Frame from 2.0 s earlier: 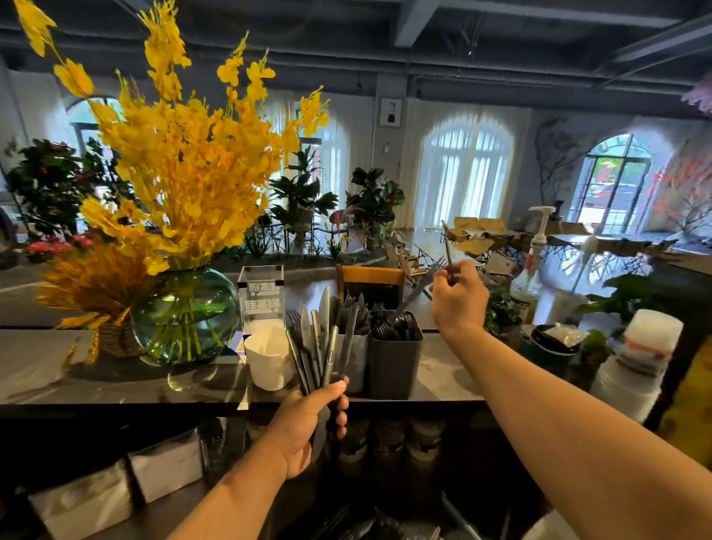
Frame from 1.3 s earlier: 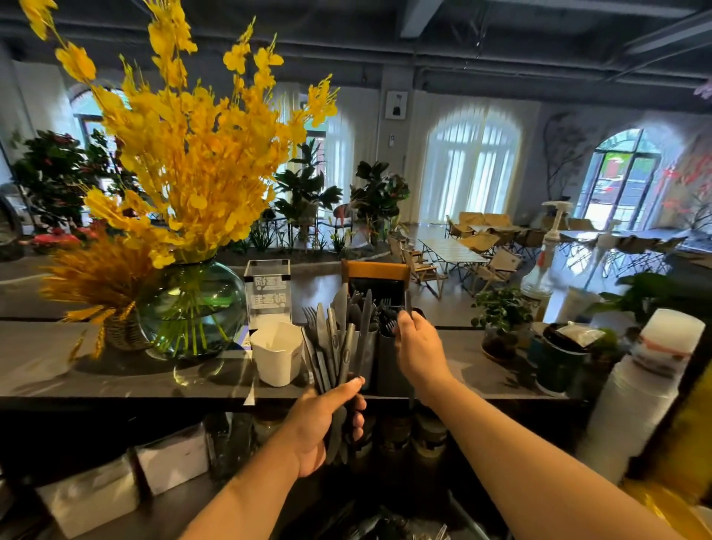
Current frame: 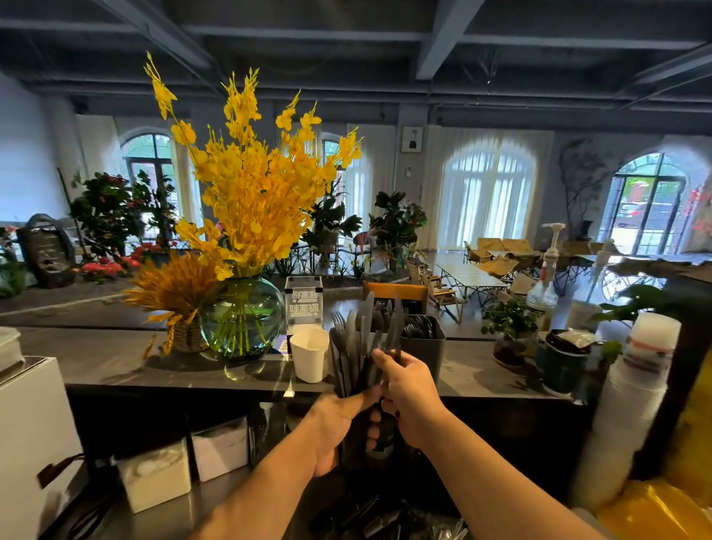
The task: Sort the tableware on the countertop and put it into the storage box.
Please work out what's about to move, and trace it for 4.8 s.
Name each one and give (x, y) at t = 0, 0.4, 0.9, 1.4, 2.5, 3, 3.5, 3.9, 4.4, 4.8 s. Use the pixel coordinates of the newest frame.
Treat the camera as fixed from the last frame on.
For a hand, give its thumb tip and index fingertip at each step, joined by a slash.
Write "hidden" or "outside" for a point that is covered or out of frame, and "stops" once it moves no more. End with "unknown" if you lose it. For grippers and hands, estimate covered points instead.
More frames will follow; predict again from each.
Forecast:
bunch of black plastic cutlery: (354, 373) (353, 376) (352, 374) (356, 383) (338, 387) (327, 362) (326, 355) (330, 359) (327, 369) (342, 386)
bunch of black plastic knives: (393, 356) (418, 363) (393, 357) (398, 366) (426, 354) (406, 281) (362, 311) hidden hidden hidden
bunch of black plastic knives: hidden hidden hidden hidden hidden hidden hidden hidden (377, 348) (395, 349)
left hand: (381, 387)/(385, 411) (380, 385)/(377, 408) (372, 376)/(375, 408) (376, 392)/(392, 413) (355, 382)/(374, 394) (345, 361)/(352, 370) (343, 353)/(354, 357) (346, 355)/(362, 350) (343, 363)/(362, 375) (361, 382)/(382, 391)
right hand: (374, 350)/(364, 363) (432, 338)/(420, 341) (364, 353)/(369, 362) (385, 344)/(380, 355) (417, 321)/(417, 337) (404, 257)/(397, 278) (356, 284)/(365, 286) (371, 290)/(375, 289) (403, 304)/(391, 312) (361, 301)/(365, 313)

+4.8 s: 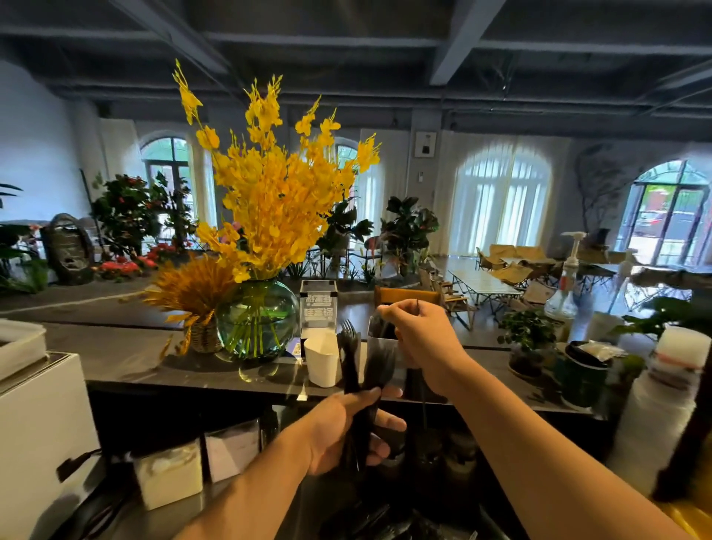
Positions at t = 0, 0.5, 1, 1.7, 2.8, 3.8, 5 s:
bunch of black plastic cutlery: (359, 392) (351, 392) (351, 396) (353, 398) (353, 406) (358, 407) (378, 385)
bunch of black plastic knives: (414, 356) (430, 366) (436, 358) (441, 362) (427, 386) (422, 347) (419, 357)
left hand: (379, 389)/(400, 399) (372, 397)/(392, 400) (377, 396)/(398, 412) (379, 398)/(391, 416) (372, 409)/(369, 437) (379, 410)/(401, 425) (403, 378)/(409, 395)
right hand: (380, 307)/(384, 319) (405, 312)/(403, 321) (402, 306)/(400, 320) (399, 325)/(394, 336) (384, 354)/(389, 360) (402, 318)/(403, 328) (442, 320)/(432, 320)

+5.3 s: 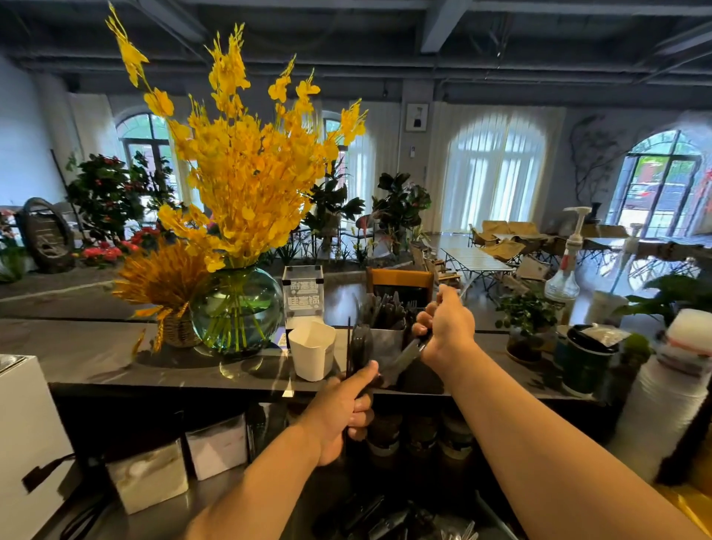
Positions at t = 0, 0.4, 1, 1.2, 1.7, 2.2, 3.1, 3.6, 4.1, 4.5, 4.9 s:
bunch of black plastic cutlery: (357, 379) (343, 358) (337, 350) (338, 349) (335, 352) (338, 353) (356, 347) (364, 361) (370, 379) (370, 372) (350, 372)
bunch of black plastic knives: (421, 340) (421, 281) (403, 262) (407, 256) (389, 280) (386, 300) hidden hidden hidden hidden hidden
black plastic knife: hidden hidden hidden hidden hidden hidden hidden (367, 323) (379, 323) (374, 329) (396, 284)
left hand: (381, 365)/(377, 387) (353, 347)/(369, 362) (353, 342)/(362, 354) (352, 339)/(362, 351) (346, 342)/(360, 353) (351, 342)/(364, 354) (360, 339)/(380, 350) (369, 344)/(391, 364) (374, 357)/(399, 374) (375, 355)/(396, 373) (356, 354)/(371, 374)
right hand: (438, 291)/(438, 301) (441, 240)/(429, 259) (413, 213)/(414, 237) (417, 207)/(419, 231) (382, 257)/(383, 275) (386, 262)/(381, 280) (352, 275)/(358, 274) (371, 312)/(374, 309) (389, 284)/(394, 280) (383, 312)/(384, 315) (422, 248)/(422, 255)

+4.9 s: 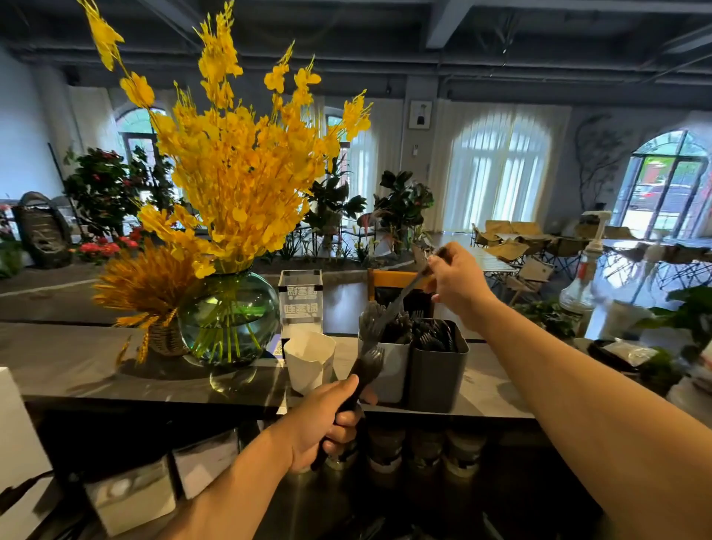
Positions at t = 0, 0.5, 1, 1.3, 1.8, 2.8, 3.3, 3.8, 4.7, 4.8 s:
bunch of black plastic cutlery: (350, 395) (352, 382) (397, 361) (437, 367) (480, 296) hidden hidden hidden hidden hidden
left hand: (357, 375)/(375, 397) (357, 376)/(374, 375) (395, 371)/(412, 381) (430, 372)/(441, 380) (414, 318)/(424, 318) (418, 316)/(409, 282) (418, 318)/(411, 312) (416, 297)/(415, 306) (422, 494)/(408, 480) (410, 523)/(393, 505)
right hand: (433, 256)/(432, 264) (399, 309)/(408, 304) (391, 310)/(391, 311) (475, 273)/(454, 322) (501, 237)/(494, 254) (422, 308)/(422, 296) (424, 305)/(415, 308) (449, 300)/(442, 299) (491, 520)/(479, 526) outside

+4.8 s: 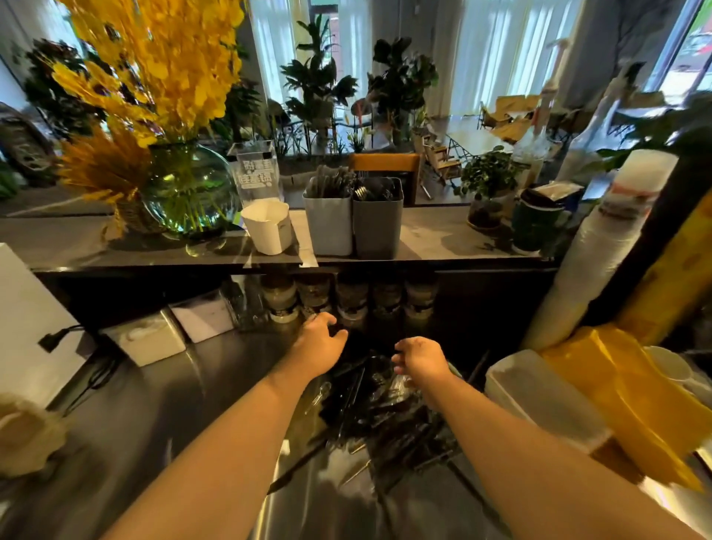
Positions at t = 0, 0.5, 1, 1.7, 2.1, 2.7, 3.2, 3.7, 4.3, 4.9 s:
bunch of black plastic forks: (354, 392) (354, 392) (354, 392) (355, 381) (361, 378) (357, 372) (349, 376) (350, 367) (370, 351) (383, 325)
left hand: (344, 331)/(335, 323) (329, 363)/(310, 353) (347, 353)/(314, 339) (360, 374)/(339, 353) (362, 371)/(352, 362) (346, 366)/(345, 362) (329, 374)/(327, 368) (333, 377)/(331, 374) (368, 372)/(370, 366) (403, 350)/(395, 354)
right hand: (402, 348)/(394, 352) (380, 372)/(376, 375) (359, 385)/(353, 390) (369, 377)/(362, 378) (373, 375)/(368, 379) (383, 370)/(377, 374) (395, 375)/(383, 378) (408, 354)/(409, 359) (410, 298)/(382, 323) (433, 262)/(418, 266)

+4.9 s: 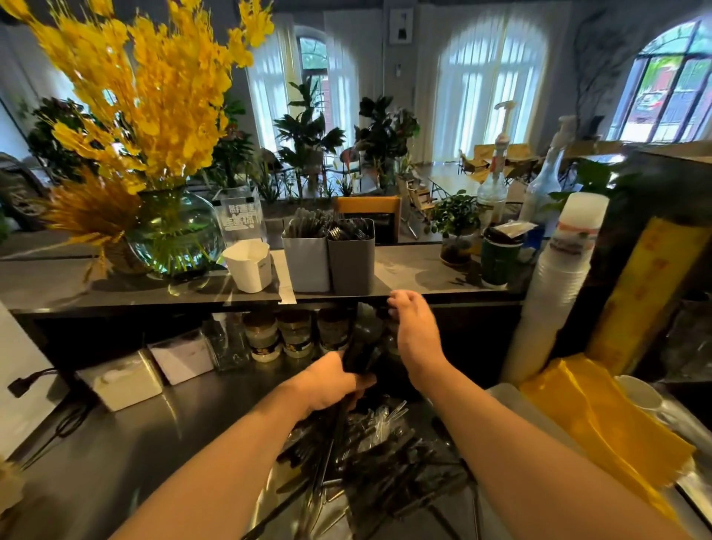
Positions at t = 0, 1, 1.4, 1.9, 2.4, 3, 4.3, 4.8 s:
bunch of black plastic forks: (356, 356) (349, 317) (366, 325) (357, 330) (345, 331) (326, 325) (351, 331) (347, 332)
small bunch of black plastic forks: hidden hidden hidden (393, 327) (418, 354) (385, 343) (393, 348) (395, 345)
left hand: (373, 380)/(365, 384) (375, 320)/(373, 335) (386, 348)/(389, 360) (382, 338)/(391, 347) (368, 338)/(376, 346) (346, 326)/(348, 336) (375, 347)/(382, 348) (375, 341)/(384, 348)
right hand: (397, 293)/(385, 297) (380, 329)/(353, 336) (365, 313)/(375, 325) (381, 313)/(378, 322) (424, 317)/(417, 315) (373, 355)/(376, 356) (372, 327)/(368, 341) (375, 312)/(375, 340)

